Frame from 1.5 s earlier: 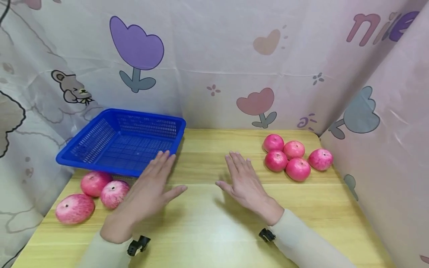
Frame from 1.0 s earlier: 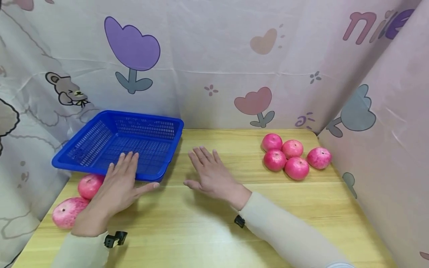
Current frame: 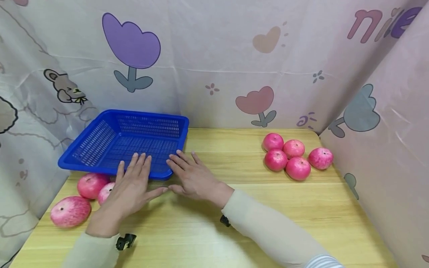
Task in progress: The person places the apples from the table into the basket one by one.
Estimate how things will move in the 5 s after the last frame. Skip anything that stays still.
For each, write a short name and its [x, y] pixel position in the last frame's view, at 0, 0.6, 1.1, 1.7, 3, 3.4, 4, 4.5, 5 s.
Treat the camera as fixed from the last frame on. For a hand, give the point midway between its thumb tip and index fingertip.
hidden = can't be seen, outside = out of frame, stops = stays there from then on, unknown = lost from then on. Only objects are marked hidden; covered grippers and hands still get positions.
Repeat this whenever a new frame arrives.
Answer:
blue plastic basket: [128, 144] [143, 144] [164, 144] [190, 145] [207, 147] [208, 146] [209, 148] stops
left hand: [152, 173] [157, 173] [158, 173] [154, 171] [167, 173] [168, 170] unknown
right hand: [162, 175] [178, 172] [201, 169] [230, 169] [243, 161] stops

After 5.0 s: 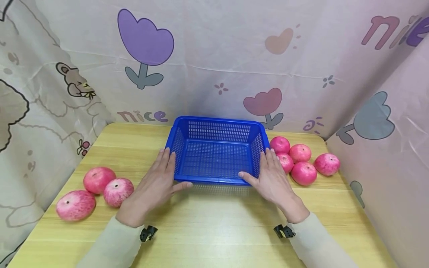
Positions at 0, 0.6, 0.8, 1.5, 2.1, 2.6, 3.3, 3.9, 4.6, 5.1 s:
pale mottled pink apple: [119, 192] [119, 192] [119, 192] [119, 192] [119, 192] [119, 192] [119, 192] [119, 192] [127, 189] [133, 185]

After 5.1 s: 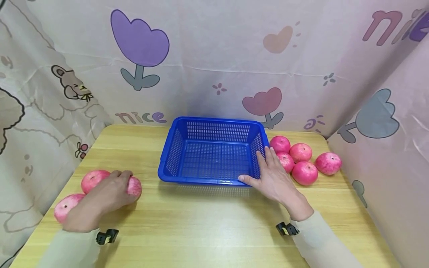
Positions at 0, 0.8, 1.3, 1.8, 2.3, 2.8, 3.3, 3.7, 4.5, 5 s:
pale mottled pink apple: [129, 188] [155, 145] [185, 138] [190, 141] stops
left hand: [127, 185] [152, 146] [180, 140] [188, 137] [189, 139] [188, 146] [189, 142] [189, 141] [189, 140] [189, 132]

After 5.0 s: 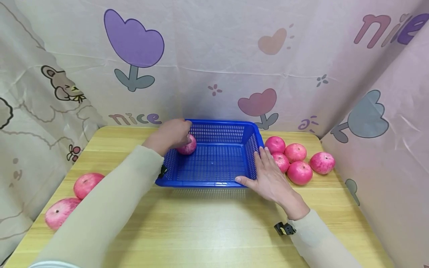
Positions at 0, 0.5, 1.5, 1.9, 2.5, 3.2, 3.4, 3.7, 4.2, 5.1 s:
smooth red-pink apple: [90, 186] [90, 186] [90, 186] [90, 186] [96, 185] [104, 182] [108, 181] [111, 181] [116, 179] [131, 164]
left hand: [185, 133] [166, 132] [96, 161] [85, 175] [88, 181] [96, 180] [100, 179] [103, 178] [109, 177] [126, 164]

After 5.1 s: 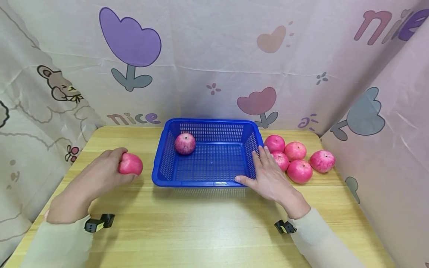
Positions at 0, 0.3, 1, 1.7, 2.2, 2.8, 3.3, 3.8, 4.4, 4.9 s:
smooth red-pink apple: [129, 165] [138, 156] [178, 140] [204, 141] [206, 142] [210, 146] stops
left hand: [124, 165] [134, 156] [175, 140] [202, 141] [205, 140] [209, 143] [210, 145] [212, 141] stops

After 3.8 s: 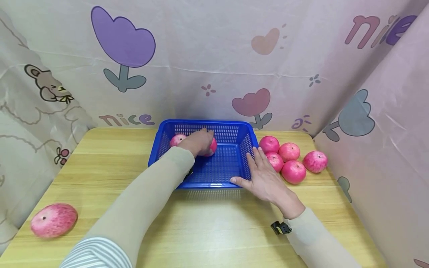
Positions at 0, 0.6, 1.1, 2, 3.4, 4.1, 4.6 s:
left hand: [207, 142] [204, 145] [205, 142] [204, 143] [205, 142] [199, 139] [186, 137]

